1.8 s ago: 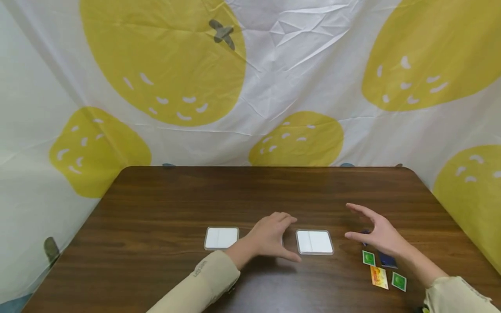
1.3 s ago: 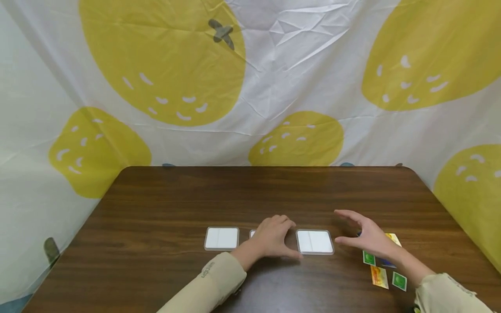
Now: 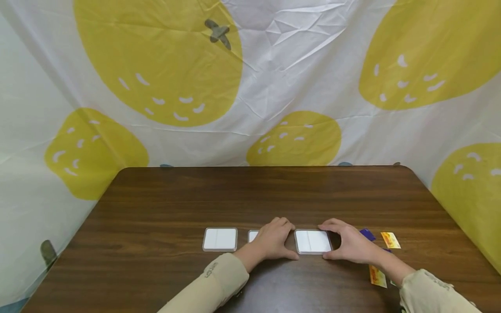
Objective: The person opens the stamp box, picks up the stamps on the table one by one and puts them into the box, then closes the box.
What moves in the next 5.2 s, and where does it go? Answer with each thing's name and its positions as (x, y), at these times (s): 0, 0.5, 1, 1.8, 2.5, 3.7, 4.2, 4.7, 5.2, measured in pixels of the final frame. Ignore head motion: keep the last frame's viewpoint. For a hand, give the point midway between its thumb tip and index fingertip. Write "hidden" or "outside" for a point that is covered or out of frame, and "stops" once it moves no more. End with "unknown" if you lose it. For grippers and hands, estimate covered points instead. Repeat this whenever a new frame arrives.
clear plastic box lid: (313, 241) (313, 241) (313, 241) (312, 239) (315, 231) (310, 212) stops
left hand: (297, 238) (297, 238) (297, 237) (298, 238) (297, 237) (259, 235) (254, 239) stops
right hand: (318, 237) (317, 239) (316, 237) (315, 237) (317, 229) (312, 209) (311, 208) (305, 207) (279, 230)

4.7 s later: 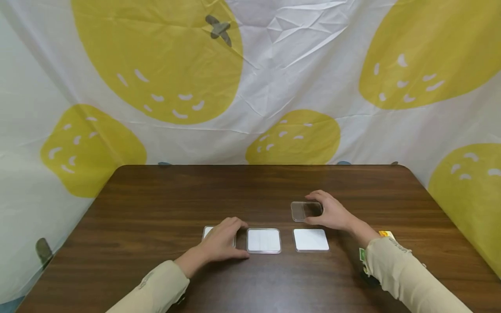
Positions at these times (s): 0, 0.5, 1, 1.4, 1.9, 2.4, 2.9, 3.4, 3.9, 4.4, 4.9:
clear plastic box lid: (264, 240) (264, 240) (263, 240) (263, 240) (264, 239) (268, 230) (272, 209) (262, 210) stops
left hand: (252, 236) (253, 236) (253, 236) (252, 236) (252, 236) (252, 235) (253, 236) (252, 236) (252, 236) (237, 232) (217, 233)
right hand: (304, 206) (278, 228) (272, 236) (273, 236) (272, 236) (277, 227) (279, 207) (270, 206) (270, 206) (268, 206) (251, 225)

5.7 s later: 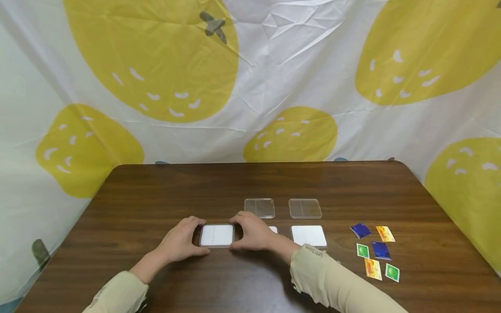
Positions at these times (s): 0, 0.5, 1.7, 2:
clear plastic box lid: (217, 235) (217, 235) (222, 224) (225, 212)
right hand: (234, 230) (231, 231) (236, 221) (238, 210)

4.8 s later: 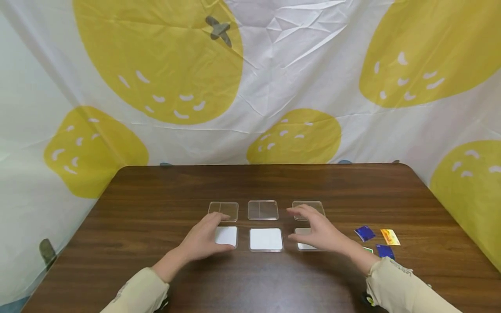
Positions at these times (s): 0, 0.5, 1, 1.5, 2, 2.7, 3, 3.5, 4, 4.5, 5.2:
left hand: (236, 228) (266, 230) (288, 229) (298, 234) stops
right hand: (289, 220) (328, 224) (343, 228) (348, 231) (361, 230) (367, 230) (365, 231) (363, 231) (364, 230) (370, 228) (366, 225)

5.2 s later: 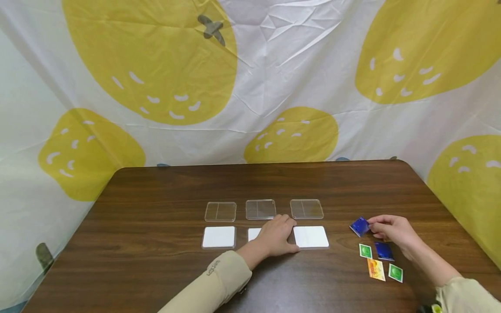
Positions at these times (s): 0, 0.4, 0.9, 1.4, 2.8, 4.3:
dark blue stamp: (360, 226) (354, 224) (341, 225) (326, 233) (317, 235) (318, 235)
right hand: (364, 222) (356, 219) (346, 219) (331, 225) (317, 224) (322, 218)

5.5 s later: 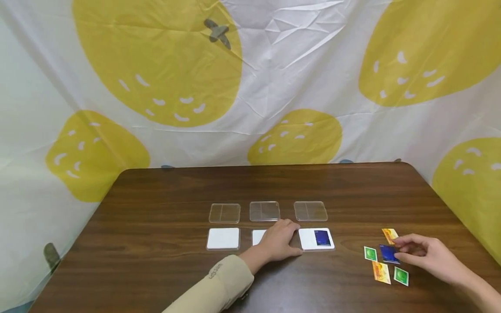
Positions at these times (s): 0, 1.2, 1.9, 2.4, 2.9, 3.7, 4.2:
right hand: (390, 243) (398, 252) (391, 250) (387, 249) stops

